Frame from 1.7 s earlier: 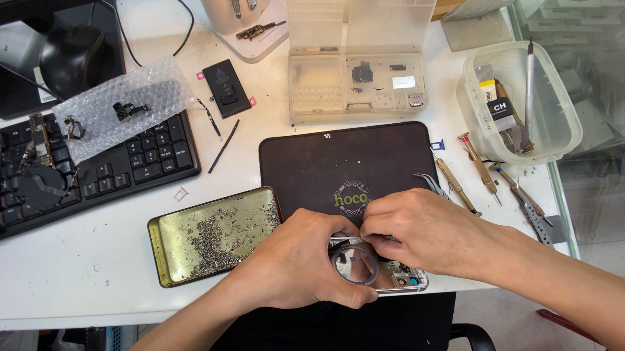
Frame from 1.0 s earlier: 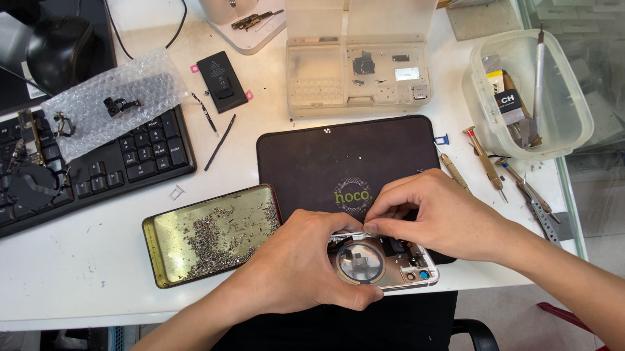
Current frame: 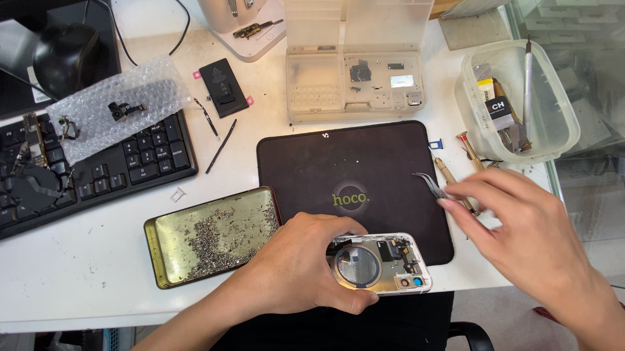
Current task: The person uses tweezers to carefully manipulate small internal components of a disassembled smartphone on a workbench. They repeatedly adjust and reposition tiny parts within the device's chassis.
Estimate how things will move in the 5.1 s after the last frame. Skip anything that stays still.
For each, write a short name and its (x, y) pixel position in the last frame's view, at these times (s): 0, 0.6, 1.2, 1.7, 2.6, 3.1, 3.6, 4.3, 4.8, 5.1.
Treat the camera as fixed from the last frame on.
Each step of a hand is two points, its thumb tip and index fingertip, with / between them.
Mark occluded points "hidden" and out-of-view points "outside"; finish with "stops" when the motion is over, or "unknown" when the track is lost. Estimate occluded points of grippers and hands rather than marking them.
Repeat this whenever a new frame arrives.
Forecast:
curved metal tweezers: (445, 197) (440, 203) (403, 203) (400, 208) stops
right hand: (446, 204)/(449, 189) (443, 219)/(454, 207) (396, 213)/(392, 211) (392, 219)/(389, 216) stops

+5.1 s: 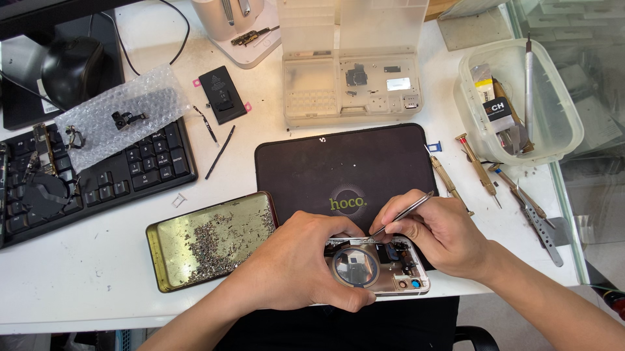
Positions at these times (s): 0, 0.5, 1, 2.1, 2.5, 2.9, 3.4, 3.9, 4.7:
curved metal tweezers: (402, 214) (405, 214) (404, 214) (401, 214) (400, 217) (400, 219) (400, 221) (402, 227) (402, 227)
left hand: (363, 302)/(354, 257) (362, 302)/(355, 256) (363, 302)/(358, 253) (365, 302)/(356, 252) (363, 302)/(357, 255) (362, 302)/(357, 253) (362, 301)/(357, 254) (364, 306)/(355, 243) (366, 304)/(357, 247)

